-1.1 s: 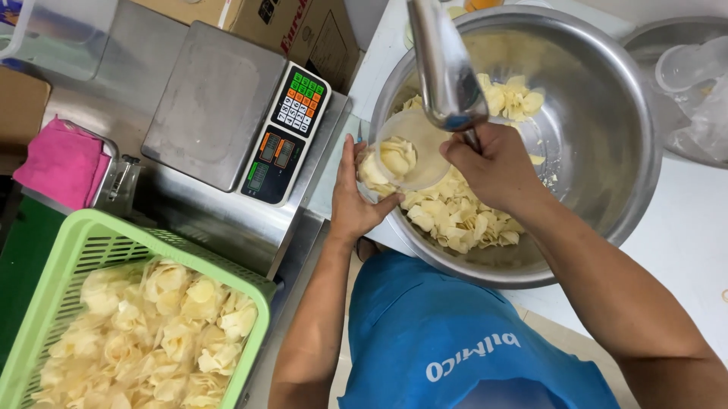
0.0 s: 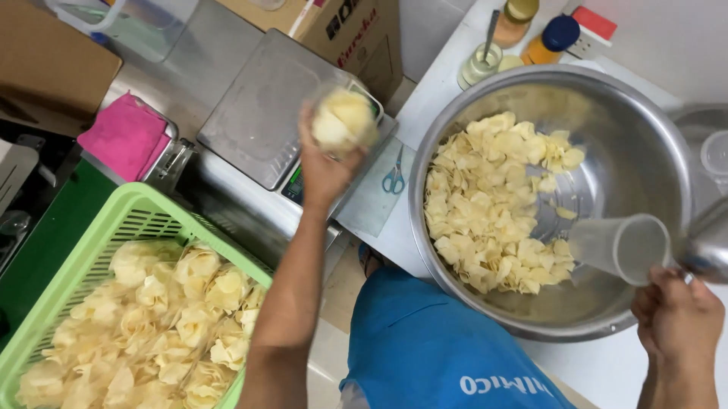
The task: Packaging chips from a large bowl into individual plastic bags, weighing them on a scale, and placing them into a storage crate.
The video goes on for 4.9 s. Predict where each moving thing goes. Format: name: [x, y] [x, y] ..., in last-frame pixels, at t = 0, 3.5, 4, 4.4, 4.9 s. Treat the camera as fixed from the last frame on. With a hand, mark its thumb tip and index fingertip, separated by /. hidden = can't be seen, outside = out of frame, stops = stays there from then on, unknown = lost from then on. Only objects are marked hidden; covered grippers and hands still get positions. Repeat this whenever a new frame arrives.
metal scoop: [708, 241] hidden outside outside outside
clear plastic funnel cup: [620, 247] [638, 220] [721, 299] [708, 357] outside
clear bag of chips: [342, 119] [223, 284] hidden hidden hidden
left hand: [367, 147]/[307, 100] [216, 245]/[226, 254] [390, 338]/[378, 342] [508, 350]/[514, 331] [424, 343]/[435, 328]
right hand: [653, 269]/[678, 297] [676, 251]/[674, 260] outside [725, 389]/[717, 396] outside

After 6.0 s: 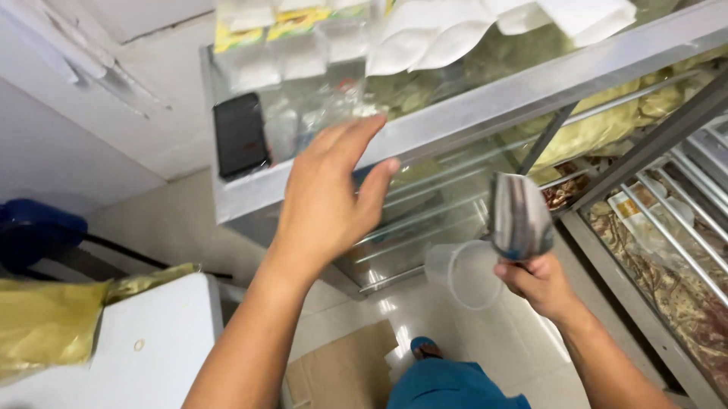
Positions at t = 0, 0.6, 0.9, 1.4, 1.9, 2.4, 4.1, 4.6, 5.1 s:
metal scoop: [520, 218] [720, 269] [718, 239] outside outside outside hidden hidden [412, 270]
clear plastic funnel cup: [464, 273] [613, 288] [611, 263] [650, 205] [663, 208] [660, 195] hidden hidden [409, 333]
small white labeled pouch: hidden hidden hidden hidden hidden hidden outside outside [147, 379]
white taro chips pouch: [400, 40] [400, 40] [421, 15] [414, 42] stops
left hand: [392, 162]/[383, 120] [450, 55]/[407, 5] [448, 23]/[414, 11] outside outside outside outside outside outside
right hand: [498, 270]/[520, 282] [651, 307]/[659, 317] [652, 280]/[656, 288] [691, 218]/[691, 221] [708, 220]/[708, 220] [702, 206]/[708, 205] unknown

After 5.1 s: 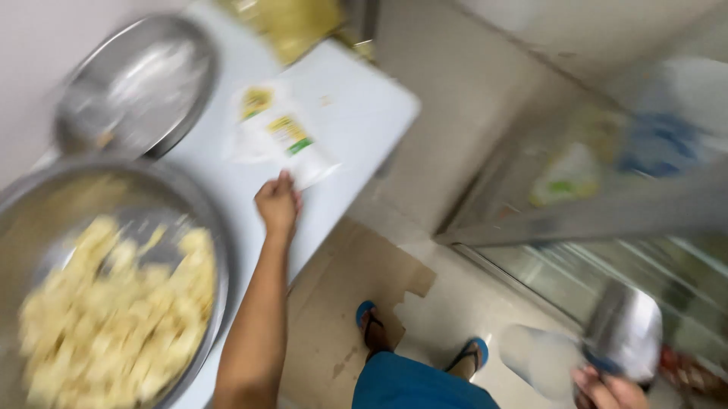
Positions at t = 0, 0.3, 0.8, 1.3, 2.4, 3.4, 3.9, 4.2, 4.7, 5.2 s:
metal scoop: [622, 332] [614, 330] outside outside outside hidden hidden hidden [679, 301] outside
clear plastic funnel cup: [543, 358] [549, 350] outside outside outside hidden hidden hidden [582, 335] [658, 401]
white taro chips pouch: outside outside outside outside outside [442, 184] [281, 164] [272, 127] stops
white taro chips pouch: outside outside outside outside outside [380, 159] [227, 154] [238, 110] stops
left hand: [285, 171]/[293, 186] [524, 235]/[533, 214] outside outside outside [387, 199]/[387, 213] [254, 178]/[258, 184] [247, 152]/[231, 162] [368, 237]/[369, 238] outside
right hand: [574, 372]/[580, 385] [584, 363]/[608, 390] outside outside outside unknown

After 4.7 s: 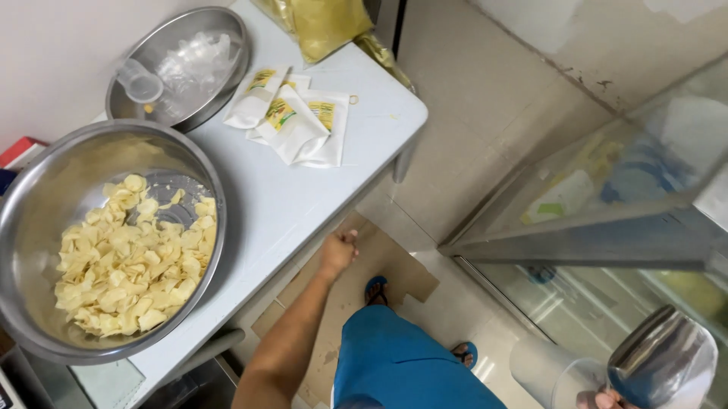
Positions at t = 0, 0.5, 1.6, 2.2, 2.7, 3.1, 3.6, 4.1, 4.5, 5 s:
metal scoop: [662, 358] outside outside outside outside outside outside outside [576, 300] [469, 197]
clear plastic funnel cup: [555, 373] outside outside outside outside outside outside outside [506, 333] [427, 248]
large white taro chips pouch: hidden hidden outside outside outside outside outside outside [407, 224] [324, 131]
large white taro chips pouch: hidden hidden outside outside outside outside outside outside [478, 174] [349, 84]
left hand: [357, 236]/[357, 238] outside outside outside outside outside outside outside [364, 196]/[365, 200] [294, 123]/[294, 135]
right hand: [668, 343]/[667, 352] outside outside outside outside outside outside outside [539, 340]/[540, 343] [456, 244]/[457, 248]

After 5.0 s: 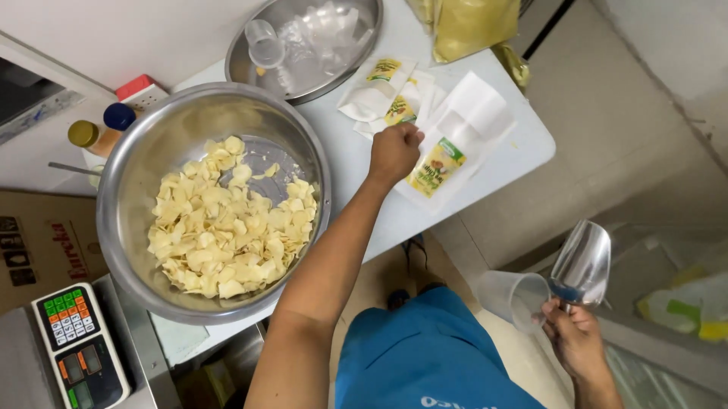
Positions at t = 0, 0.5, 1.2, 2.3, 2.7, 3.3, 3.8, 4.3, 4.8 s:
metal scoop: [581, 264] [542, 89] [329, 137] [324, 23] [298, 18] [289, 24] [285, 36] [304, 23] [288, 30]
clear plastic funnel cup: [514, 299] [495, 134] [291, 207] [296, 64] [267, 48] [246, 43] [249, 42] hidden hidden
large white taro chips pouch: [449, 153] [387, 167] [161, 311] [214, 325] [225, 328] [230, 339] [260, 382] [254, 376] [208, 313]
large white taro chips pouch: [478, 100] [462, 105] stops
long clear plastic funnel: hidden hidden hidden hidden hidden hidden [303, 87] [274, 51] [285, 59]
left hand: [420, 136]/[415, 148] [351, 154]/[354, 142] [155, 322]/[162, 314] [176, 335]/[183, 320] [203, 341]/[209, 325] [212, 346]/[217, 341] [240, 388]/[249, 387] [227, 386]/[235, 383] [174, 322]/[178, 310]
right hand: [549, 307]/[550, 312] [522, 144]/[528, 148] [337, 194]/[349, 201] [326, 50]/[337, 61] [292, 38]/[297, 49] [283, 48]/[285, 47] [287, 57]/[289, 60] [302, 51]/[305, 50] [302, 43]/[312, 42]

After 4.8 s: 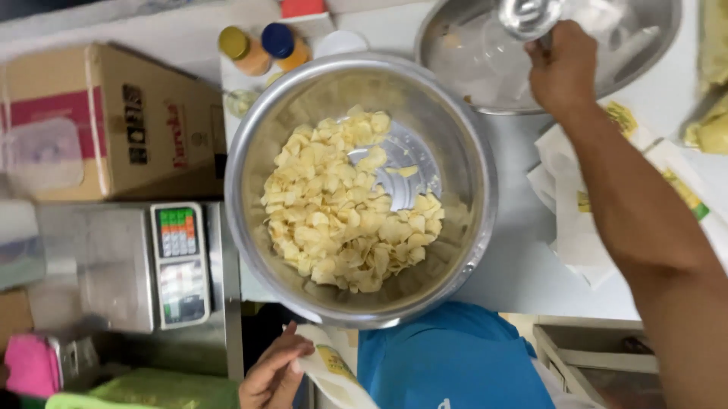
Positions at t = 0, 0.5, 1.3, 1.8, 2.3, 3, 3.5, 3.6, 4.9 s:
metal scoop: [528, 14] [485, 55] [604, 23] [527, 274] [398, 403] [417, 172] [375, 227] [373, 227] [341, 204]
large white taro chips pouch: [333, 367] [330, 408] outside outside [308, 389] [246, 350] [233, 339] [228, 338] [294, 266]
long clear plastic funnel: [500, 51] [486, 78] [512, 89] [424, 317] [363, 345] [195, 329] [218, 316] [217, 313] [318, 230]
left hand: [299, 363]/[304, 347] [292, 398]/[296, 383] [293, 391]/[300, 378] [301, 385]/[313, 374] [294, 353]/[306, 348] [191, 379]/[191, 377] [191, 371]/[191, 369] [187, 371]/[187, 369] [273, 277]/[277, 267]
right hand: [534, 38]/[549, 45] [541, 83]/[552, 91] [569, 82]/[566, 86] [479, 315]/[477, 315] [402, 397]/[393, 384] [446, 181]/[454, 178] [386, 234]/[381, 230] [381, 238]/[377, 232] [375, 200]/[390, 195]

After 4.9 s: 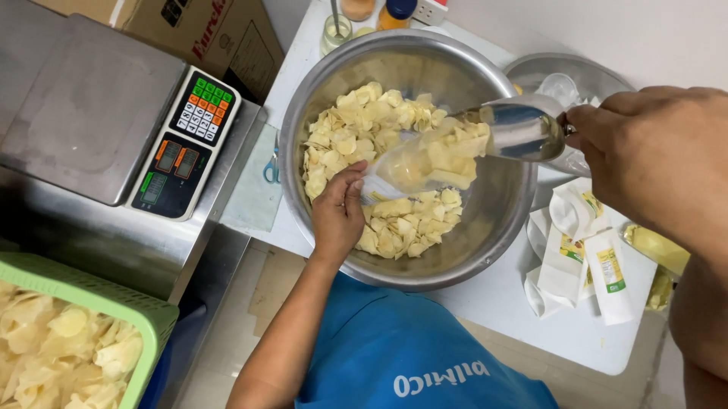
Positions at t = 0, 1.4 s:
metal scoop: [518, 131] [406, 240]
large white taro chips pouch: [389, 182] [332, 178]
long clear plastic funnel: [438, 157] [345, 142]
left hand: [361, 184]/[367, 176] [294, 186]/[299, 183]
right hand: [571, 133]/[587, 134] [419, 241]/[413, 236]

